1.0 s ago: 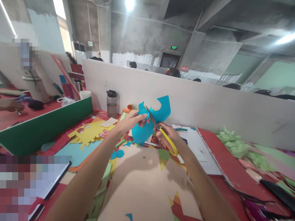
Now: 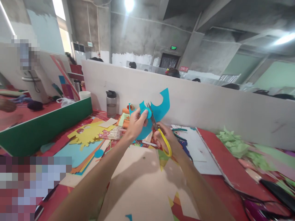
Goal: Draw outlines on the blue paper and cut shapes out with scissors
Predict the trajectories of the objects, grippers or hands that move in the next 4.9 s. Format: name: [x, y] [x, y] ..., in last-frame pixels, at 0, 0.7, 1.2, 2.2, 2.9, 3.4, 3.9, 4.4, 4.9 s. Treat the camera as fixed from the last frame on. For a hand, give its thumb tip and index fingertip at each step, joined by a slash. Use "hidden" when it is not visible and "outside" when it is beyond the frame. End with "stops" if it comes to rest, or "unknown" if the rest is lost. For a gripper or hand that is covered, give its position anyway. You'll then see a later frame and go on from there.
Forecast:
blue paper sheet: [153, 118] [147, 115] [134, 130] [145, 147] [141, 181] [140, 169] [139, 162] [140, 157] [143, 154]
scissors with yellow and red handles: [159, 131] [177, 132] [176, 130] [175, 126] [175, 135] [173, 133] [178, 138] [174, 139] [172, 138]
left hand: [149, 109]/[147, 117] [145, 104]/[145, 104] [138, 97]/[142, 102] [160, 119]/[156, 121] [155, 134]/[154, 134] [153, 138]/[152, 130] [155, 132]/[149, 130] [153, 126]/[146, 125] [157, 124]/[147, 121]
right hand: [154, 131]/[152, 132] [183, 138]/[169, 135] unknown

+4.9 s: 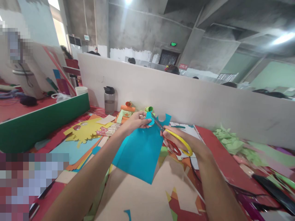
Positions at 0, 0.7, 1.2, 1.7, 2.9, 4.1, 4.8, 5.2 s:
blue paper sheet: [141, 150] [140, 150] [141, 150] [143, 150] [147, 142] [146, 138] stops
scissors with yellow and red handles: [171, 135] [168, 132] [168, 132] [170, 131] [169, 130] [164, 128] [163, 127] [166, 127]
left hand: [156, 121]/[146, 119] [157, 121]/[147, 119] [156, 121]/[147, 119] [158, 118]/[152, 118] [156, 114]/[152, 120] [152, 107]/[150, 115] [153, 107]/[151, 116] [154, 110]/[151, 118]

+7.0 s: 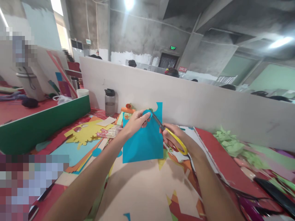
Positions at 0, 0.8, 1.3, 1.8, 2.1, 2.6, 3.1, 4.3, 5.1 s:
blue paper sheet: [144, 139] [144, 139] [144, 139] [141, 140] [141, 140] [139, 143] [167, 154] [165, 180] [162, 186]
scissors with yellow and red handles: [168, 131] [164, 130] [165, 130] [170, 125] [167, 131] [158, 133] [196, 132] [175, 146] [172, 151]
small blue paper circle: hidden hidden hidden [138, 113] [127, 115] [123, 126] [119, 131] hidden [145, 151]
left hand: [154, 112]/[149, 120] [153, 112]/[148, 120] [153, 114]/[147, 120] [144, 112]/[141, 118] [130, 113]/[130, 117] [127, 128]/[123, 128] [119, 130]/[119, 129] unknown
right hand: [161, 129]/[161, 134] [158, 129]/[158, 132] [157, 129]/[158, 132] [162, 124]/[163, 126] [159, 129]/[162, 127] [153, 134]/[154, 130] [183, 137]/[185, 131] [168, 152]/[167, 147] [167, 159]/[167, 152]

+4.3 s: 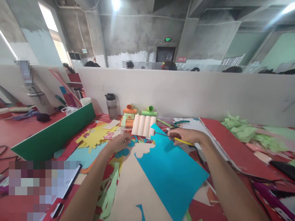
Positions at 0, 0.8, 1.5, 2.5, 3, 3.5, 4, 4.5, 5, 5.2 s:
blue paper sheet: [171, 172] [167, 177] [161, 190] stops
scissors with yellow and red handles: [174, 139] [167, 144] [178, 140] [184, 151] stops
small blue paper circle: hidden [149, 148] [148, 159] [140, 165] [143, 155] [146, 155] [144, 148] [143, 145] stops
right hand: [173, 146]/[172, 141] [172, 152]/[171, 146] [180, 147]/[175, 141] [184, 151]/[179, 147] [164, 159]/[160, 160] [155, 160]/[151, 156] [144, 152]/[147, 152] [145, 147]/[150, 149] stops

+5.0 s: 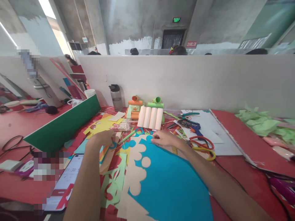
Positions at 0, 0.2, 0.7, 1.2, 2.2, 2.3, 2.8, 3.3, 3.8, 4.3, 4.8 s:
light green pen: [127, 138] [127, 138] [129, 136] [130, 135] [149, 126] [155, 128] [159, 129] [160, 133] [159, 140] stops
small blue paper circle: [113, 145] [113, 146] [137, 137] hidden hidden hidden hidden hidden hidden hidden hidden
left hand: [110, 145]/[113, 141] [109, 146]/[111, 143] [141, 137]/[137, 137] [130, 137]/[127, 136] [144, 131]/[146, 131] [149, 133]/[151, 134] [156, 136]/[158, 133] [126, 137]/[129, 136] [153, 171]/[153, 157] [154, 172]/[154, 156] [156, 172]/[154, 156]
right hand: [152, 141]/[158, 144] [152, 139]/[157, 142] [146, 141]/[147, 138] [153, 153]/[152, 149] [146, 137]/[145, 132] [147, 131]/[143, 129] [151, 123]/[142, 124] [152, 135]/[151, 137] [150, 143]/[152, 144] [149, 145]/[151, 147] [150, 145]/[152, 147]

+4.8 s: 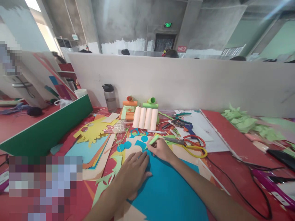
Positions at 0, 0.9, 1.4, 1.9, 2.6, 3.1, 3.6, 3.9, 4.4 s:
light green pen: [153, 141] [155, 141] [156, 141] [156, 141] [155, 143] [154, 144] [154, 145] [153, 146] [153, 147]
left hand: [152, 173]/[150, 157] [154, 172]/[150, 161] [154, 171]/[150, 161] [145, 157]/[147, 160] [139, 154]/[148, 158] stops
right hand: [146, 145]/[148, 147] [150, 145]/[152, 147] [151, 146]/[153, 148] [152, 147]/[153, 149] [152, 149]/[153, 151] [150, 151]/[152, 153] [149, 152]/[151, 154] stops

